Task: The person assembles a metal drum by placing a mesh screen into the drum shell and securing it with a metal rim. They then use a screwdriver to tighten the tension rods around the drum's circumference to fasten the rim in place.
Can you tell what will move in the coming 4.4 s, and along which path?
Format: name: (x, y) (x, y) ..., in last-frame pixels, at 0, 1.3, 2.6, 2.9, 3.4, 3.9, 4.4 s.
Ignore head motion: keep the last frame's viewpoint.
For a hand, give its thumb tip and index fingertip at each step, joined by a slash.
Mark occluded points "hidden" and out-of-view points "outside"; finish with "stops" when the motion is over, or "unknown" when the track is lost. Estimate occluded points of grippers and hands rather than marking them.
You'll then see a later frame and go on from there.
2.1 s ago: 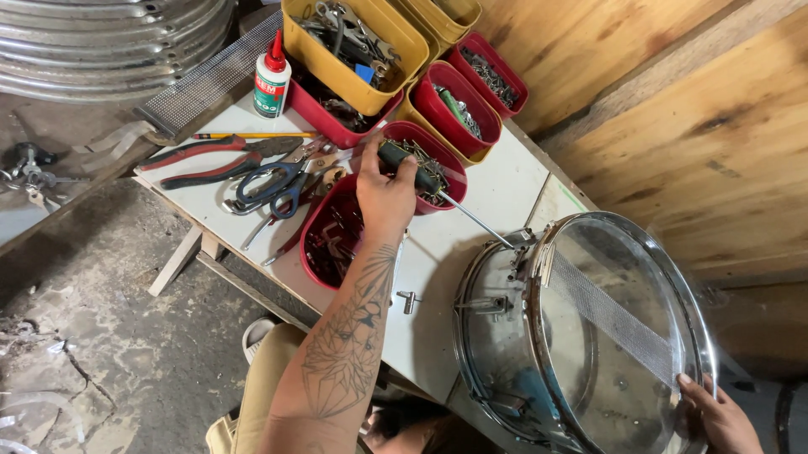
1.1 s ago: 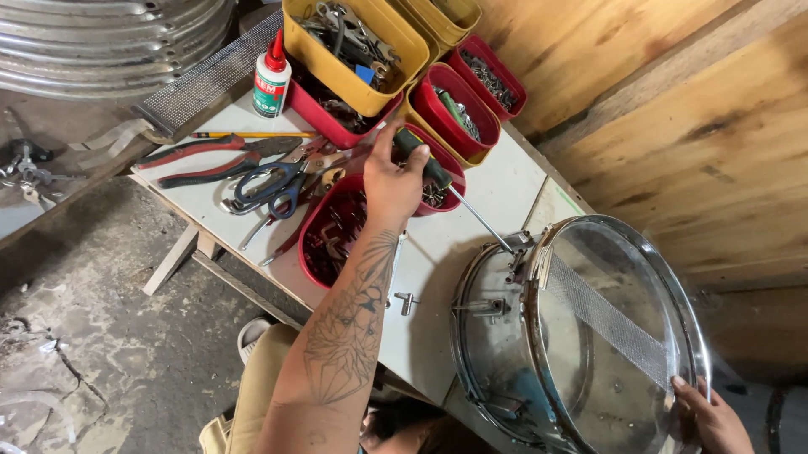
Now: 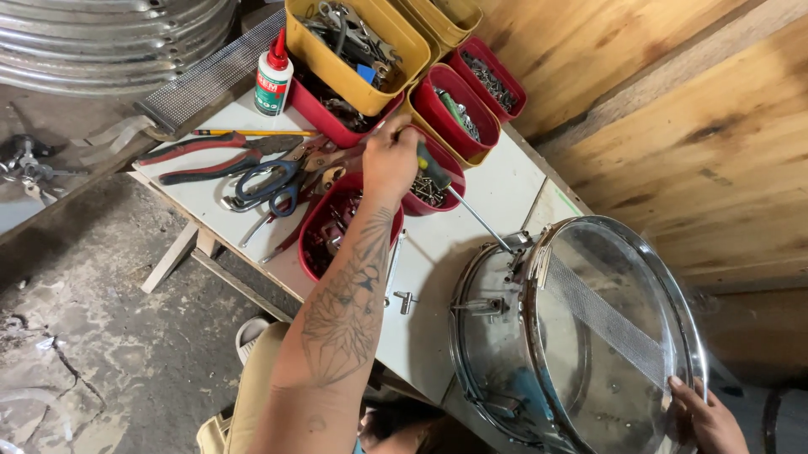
green and yellow screwdriver: (443, 182) (449, 171) (458, 279) stops
metal snare drum with clear head: (578, 340) (575, 339) (610, 379) (602, 375) (600, 373) (601, 374) (610, 378)
left hand: (410, 132)/(411, 118) (435, 129)/(417, 134) (497, 406)/(502, 367) (491, 411)/(500, 374) (487, 409)/(499, 378) (487, 409)/(499, 380) (524, 378)/(521, 333)
right hand: (672, 379)/(690, 396) (669, 376)/(681, 398) (683, 393)/(710, 373) (687, 406)/(684, 355) (676, 410)/(665, 353) (682, 412)/(668, 347) (691, 406)/(697, 346)

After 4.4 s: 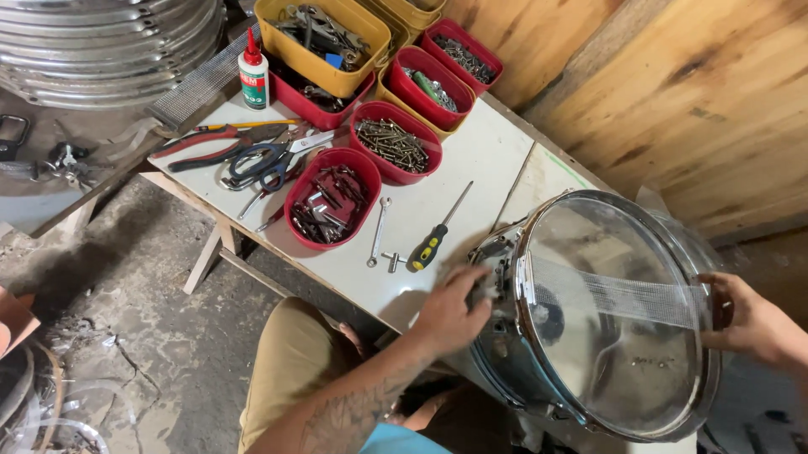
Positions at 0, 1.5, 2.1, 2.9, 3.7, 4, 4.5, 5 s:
left hand: (493, 306)/(493, 271) (490, 317)/(488, 301) (474, 345)/(474, 330) (477, 342)/(480, 327) (515, 319)/(502, 283) (527, 332)/(509, 302) (513, 303)/(501, 284) (495, 292)/(488, 271)
right hand: (696, 342)/(698, 282) (736, 314)/(717, 309) (691, 329)/(686, 306) (685, 340)/(667, 282) (687, 340)/(673, 287) (679, 337)/(695, 282) (684, 343)/(664, 288) (683, 365)/(697, 338)

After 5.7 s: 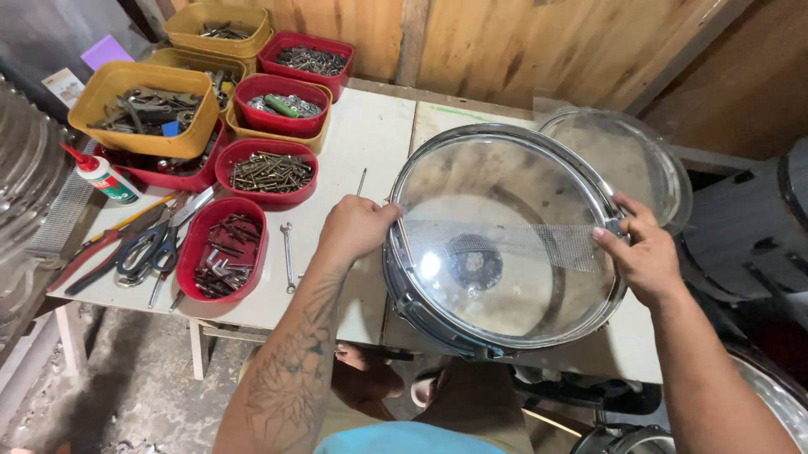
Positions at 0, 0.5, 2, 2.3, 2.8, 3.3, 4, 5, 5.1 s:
green and yellow screwdriver: (359, 192) (359, 192) (359, 192) (359, 192) (359, 192) (359, 192) (255, 282) (282, 301) (282, 300)
metal snare drum with clear head: (505, 241) (505, 243) (510, 235) (513, 233) (512, 234) (529, 232) stops
left hand: (397, 207)/(371, 236) (392, 211)/(372, 237) (405, 262)/(410, 243) (411, 261)/(408, 251) (409, 265)/(406, 241) (368, 265)/(365, 251) (238, 304)/(233, 288) (251, 317)/(254, 303) (252, 317)/(255, 302)
right hand: (598, 233)/(615, 249) (606, 244)/(633, 263) (609, 193)/(616, 195) (610, 194)/(618, 197) (609, 194)/(620, 203) (609, 194)/(619, 199) stops

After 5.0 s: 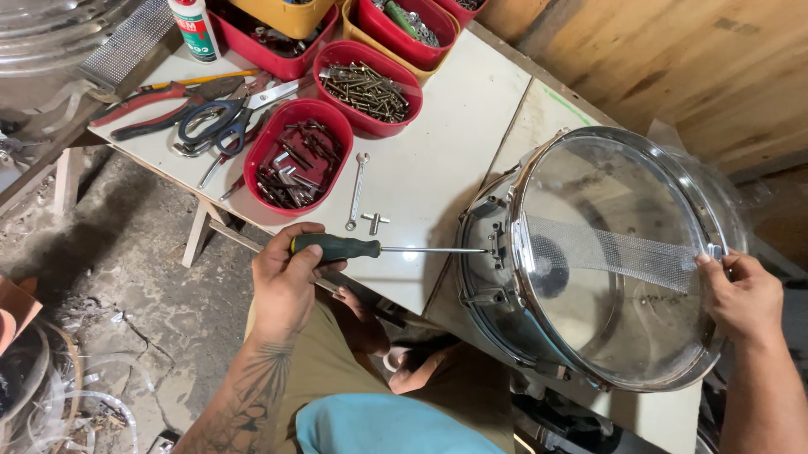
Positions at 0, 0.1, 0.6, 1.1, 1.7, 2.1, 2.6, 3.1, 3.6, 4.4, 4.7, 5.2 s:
green and yellow screwdriver: (370, 248) (371, 248) (372, 250) (371, 243) (364, 236) (371, 235) (374, 233) (373, 237) (357, 226) (395, 212) stops
left hand: (315, 247)/(321, 233) (317, 247)/(322, 233) (321, 260)/(328, 233) (317, 238)/(326, 229) (306, 227)/(315, 237) (312, 225)/(322, 236) (319, 243)/(328, 217) (312, 223)/(328, 224) (289, 213)/(307, 244) (400, 245)/(371, 250) (390, 257)/(381, 250) (492, 265)/(491, 225)
right hand: (704, 257)/(710, 264) (704, 257)/(711, 266) (703, 257)/(710, 267) (702, 257)/(710, 266) (702, 256)/(710, 267) (702, 256)/(709, 267) (703, 256)/(708, 266) (701, 257)/(709, 266) (700, 256)/(708, 267) (700, 250)/(703, 272) (702, 251)/(708, 284) (707, 254)/(713, 264)

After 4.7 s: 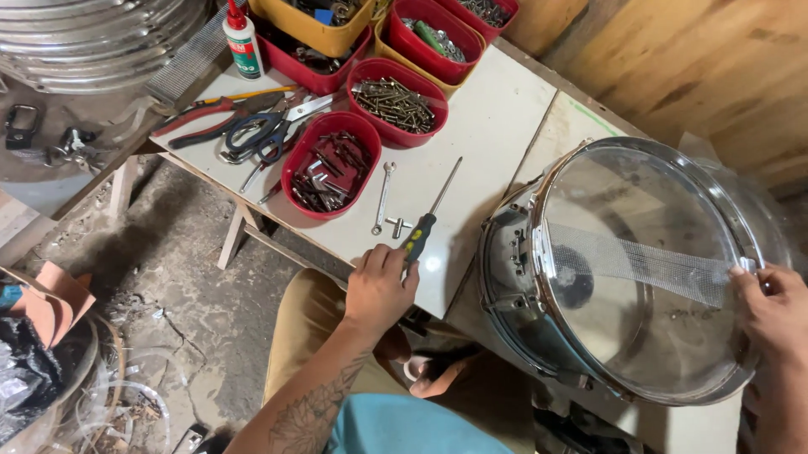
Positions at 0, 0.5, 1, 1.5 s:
left hand: (414, 262)/(405, 255) (514, 271)/(514, 233) (519, 259)/(522, 239) (498, 268)/(501, 235)
right hand: (738, 266)/(745, 300) (744, 270)/(752, 280) stops

